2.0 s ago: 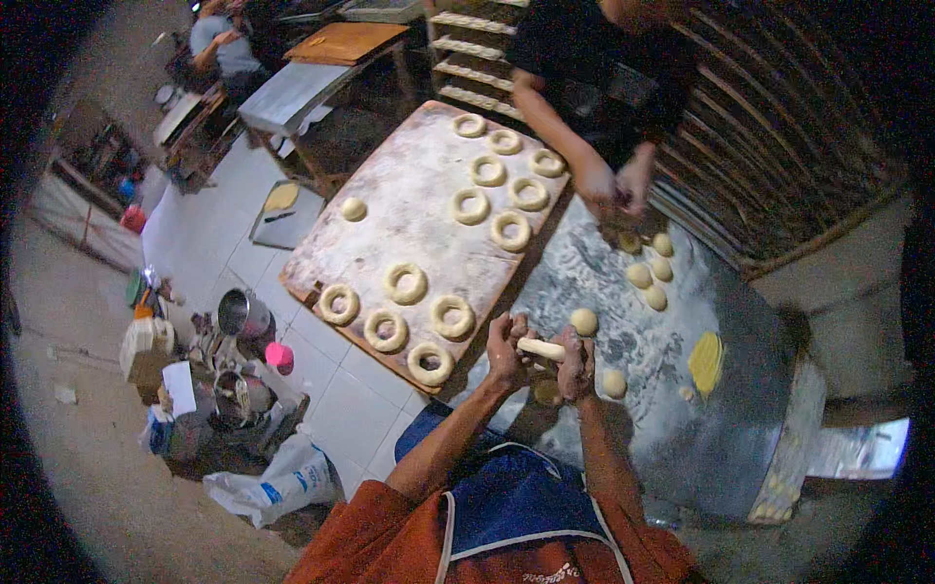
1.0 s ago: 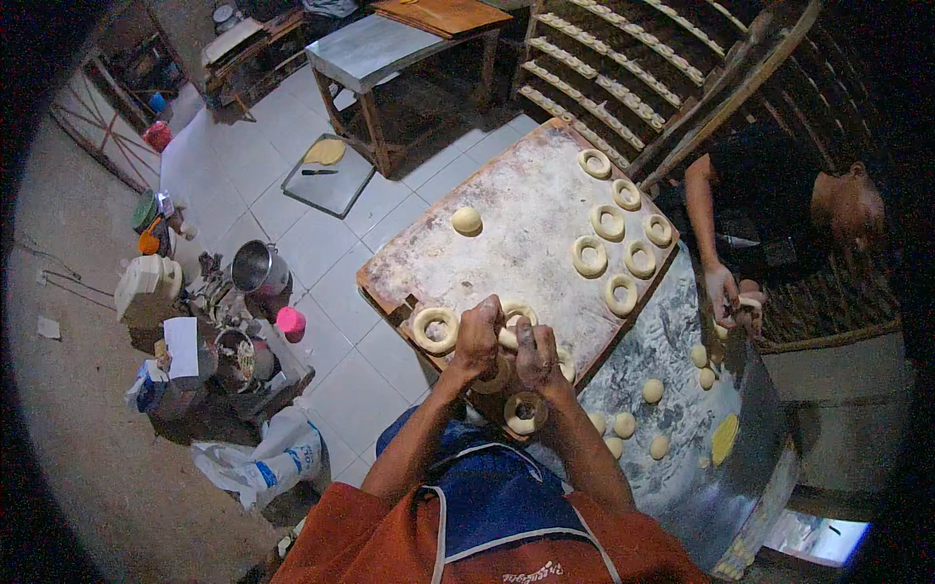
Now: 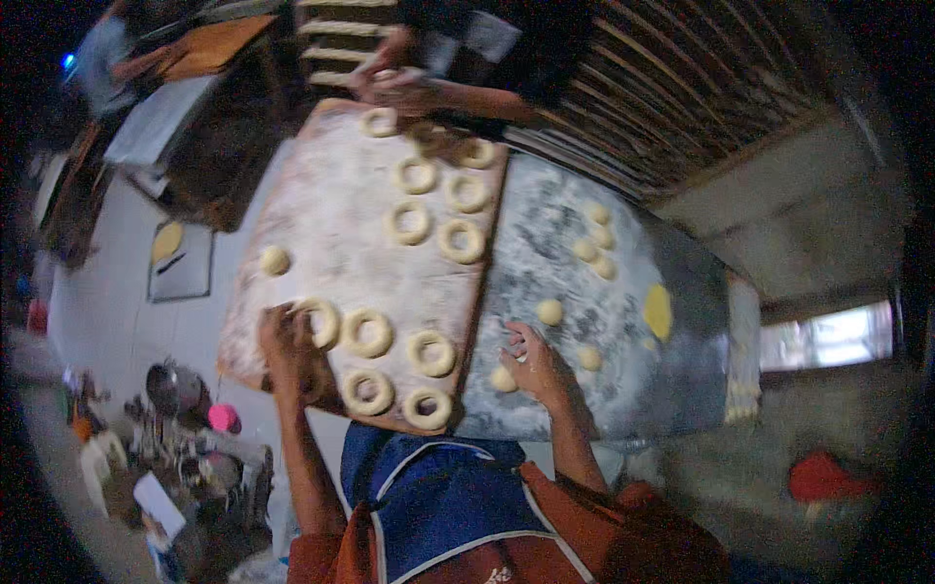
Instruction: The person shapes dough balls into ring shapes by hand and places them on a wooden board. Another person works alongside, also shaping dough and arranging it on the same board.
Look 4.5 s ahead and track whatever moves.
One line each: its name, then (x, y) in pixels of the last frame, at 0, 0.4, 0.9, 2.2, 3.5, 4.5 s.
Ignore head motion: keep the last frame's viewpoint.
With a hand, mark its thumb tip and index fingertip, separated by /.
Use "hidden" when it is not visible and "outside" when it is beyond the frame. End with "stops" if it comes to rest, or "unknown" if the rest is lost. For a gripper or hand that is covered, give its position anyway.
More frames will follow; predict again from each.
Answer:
dough piece: (549, 311) (543, 308) (548, 330) (567, 357) (299, 378) (235, 354)
dough piece: (275, 260) (275, 260) (275, 260) (275, 260) (275, 260) (267, 283)
left hand: (303, 314)/(295, 308) (347, 319)/(329, 306) (548, 339)/(540, 328) (563, 341)/(551, 348) (283, 366)/(291, 370) (224, 349)/(217, 342)
right hand: (508, 352)/(517, 325) (543, 312)/(554, 305) (545, 334)/(555, 314) (573, 339)/(557, 351) (301, 381)/(309, 374) (273, 296)/(267, 270)

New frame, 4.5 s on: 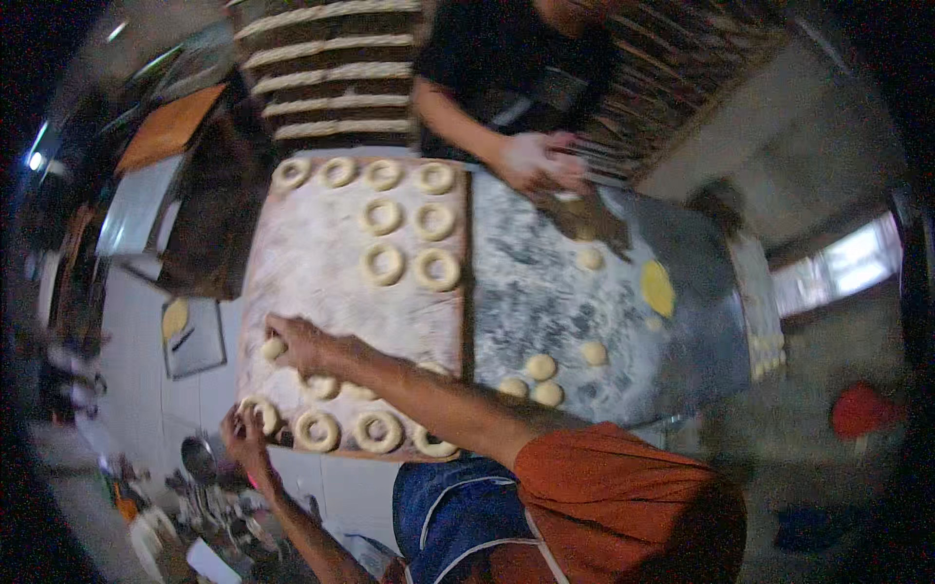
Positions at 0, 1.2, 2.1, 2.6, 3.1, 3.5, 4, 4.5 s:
dough piece: (273, 347) (582, 323) (569, 343) (543, 348) (502, 366) (473, 363) (450, 349) (431, 325)
left hand: (247, 414)/(240, 408) (585, 330)/(576, 321) (551, 333)/(546, 333) (515, 331)/(526, 347) (488, 343)/(487, 356) (444, 337)/(458, 349) (432, 320)/(432, 338) (416, 319)/(409, 307)
right hand: (281, 357)/(271, 335) (582, 333)/(585, 316) (577, 320)/(567, 327) (552, 327)/(536, 347) (503, 347)/(497, 358) (480, 346)/(481, 370) (454, 339)/(455, 356) (507, 383)/(498, 365)

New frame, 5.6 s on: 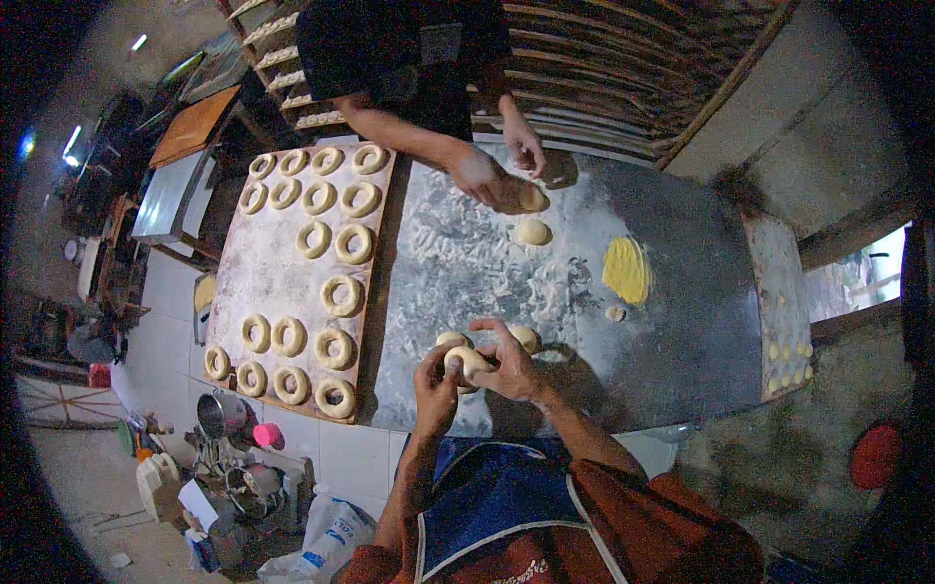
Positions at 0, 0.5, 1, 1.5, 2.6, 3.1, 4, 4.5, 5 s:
dough piece: (465, 361) (489, 350) (468, 352) (439, 352) (300, 285) (312, 289) (300, 289) stops
dough piece: (460, 380) (460, 380) (460, 380) (460, 380) (460, 380) (460, 380) (454, 382) (486, 372) (498, 376)
left hand: (461, 356)/(459, 345) (456, 343)/(460, 341) (461, 330)/(465, 345) (413, 327)/(427, 340) (278, 284)/(286, 297) (301, 281)/(290, 280) (435, 387)/(435, 380) (478, 372)/(478, 368) (460, 361)/(465, 355)
right hand: (473, 374)/(472, 332) (502, 325)/(490, 346) (470, 350)/(476, 349) (437, 341)/(443, 360) (298, 308)/(310, 286) (472, 337)/(484, 315) (457, 394)/(468, 375) (496, 386)/(506, 344) (531, 347)/(505, 363)

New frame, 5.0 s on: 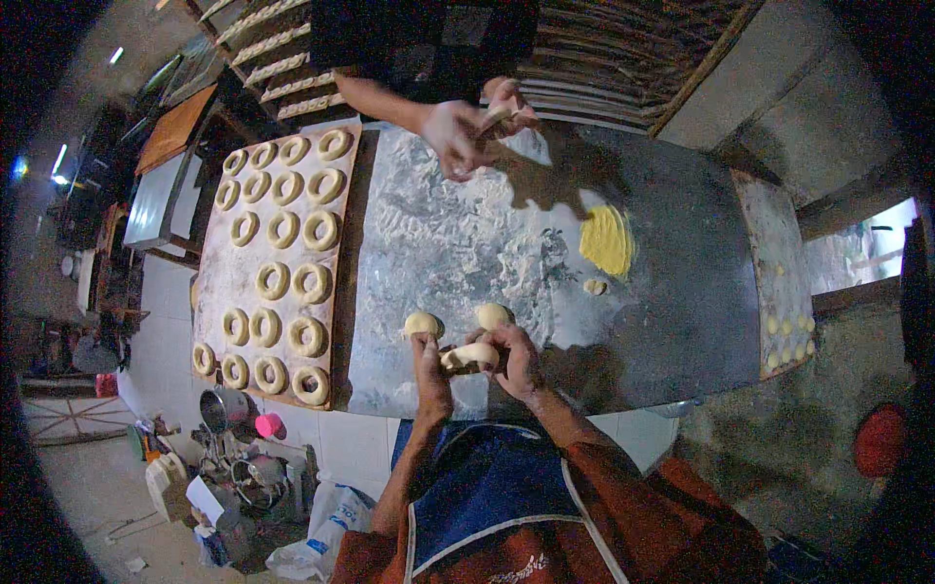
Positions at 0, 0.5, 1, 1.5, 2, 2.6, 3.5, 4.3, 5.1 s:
dough piece: (469, 356) (463, 352) (441, 350) (389, 351) (338, 347) (280, 334) (242, 276) stops
dough piece: (422, 324) (422, 324) (422, 324) (422, 324) (422, 324) (422, 324) (422, 324) (533, 264) (520, 302)
left hand: (426, 343)/(434, 336) (442, 328)/(451, 339) (425, 325)/(437, 332) (347, 324)/(366, 338) (313, 324)/(332, 334) (253, 318)/(272, 327) (235, 271)/(228, 268) (366, 288)/(360, 275) (514, 305)/(516, 300)
right hand: (502, 326)/(476, 342) (466, 343)/(472, 335) (437, 338)/(444, 351) (389, 341)/(405, 354) (320, 332)/(345, 355) (264, 325)/(289, 333) (437, 323)/(451, 301) (537, 264)/(543, 252) (519, 315)/(525, 277)

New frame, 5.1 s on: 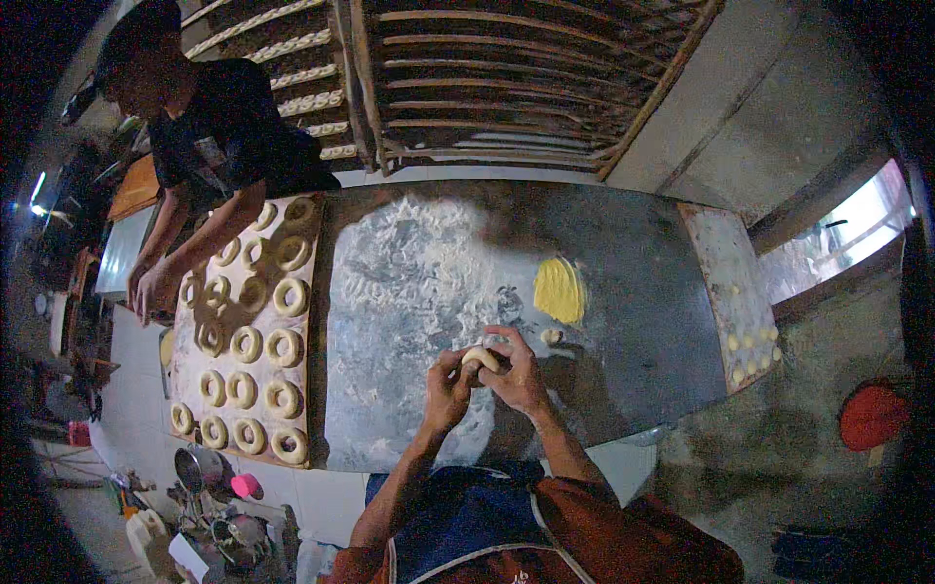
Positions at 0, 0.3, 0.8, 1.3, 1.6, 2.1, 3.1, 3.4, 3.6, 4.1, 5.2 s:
dough piece: (481, 358) (484, 367) (473, 368) (433, 379) (379, 389) (262, 398) (172, 371) (170, 370) (159, 359) (159, 359) hidden
left hand: (475, 361)/(477, 356) (479, 376)/(472, 352) (451, 354)/(455, 357) (418, 358)/(423, 368) (366, 362)/(381, 375) (262, 380)/(271, 389) (186, 365)/(183, 366) (187, 371)/(179, 368) (177, 376)/(166, 372) (249, 472)/(248, 470) (355, 410)/(331, 378)
right hand: (481, 370)/(484, 334) (487, 354)/(482, 341) (487, 344)/(482, 338) (443, 352)/(437, 365) (389, 364)/(396, 381) (272, 378)/(296, 387) (269, 379)/(271, 344) (330, 379)/(326, 352) (378, 373)/(373, 352) (470, 346)/(488, 318) (470, 235)/(473, 217)

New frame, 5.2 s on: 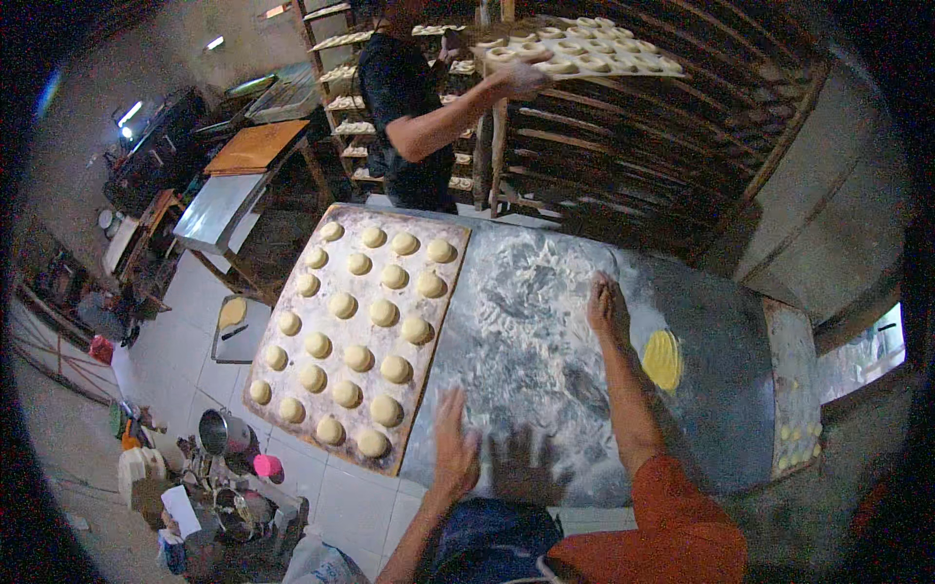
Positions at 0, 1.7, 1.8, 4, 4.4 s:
dough ball: (386, 410) (476, 403) (501, 395) (506, 370) (506, 370)
dough piece: (373, 441) (414, 447) (425, 437) (534, 418) (499, 417)
left hand: (478, 428)/(459, 393) (418, 456)/(407, 440) (431, 446)/(421, 428) (528, 397)/(523, 406) (479, 391)/(488, 406)
right hand: (595, 293)/(600, 277) (463, 423)/(468, 407) (491, 409)/(499, 393) (537, 403)/(529, 402) (515, 399)/(502, 410)

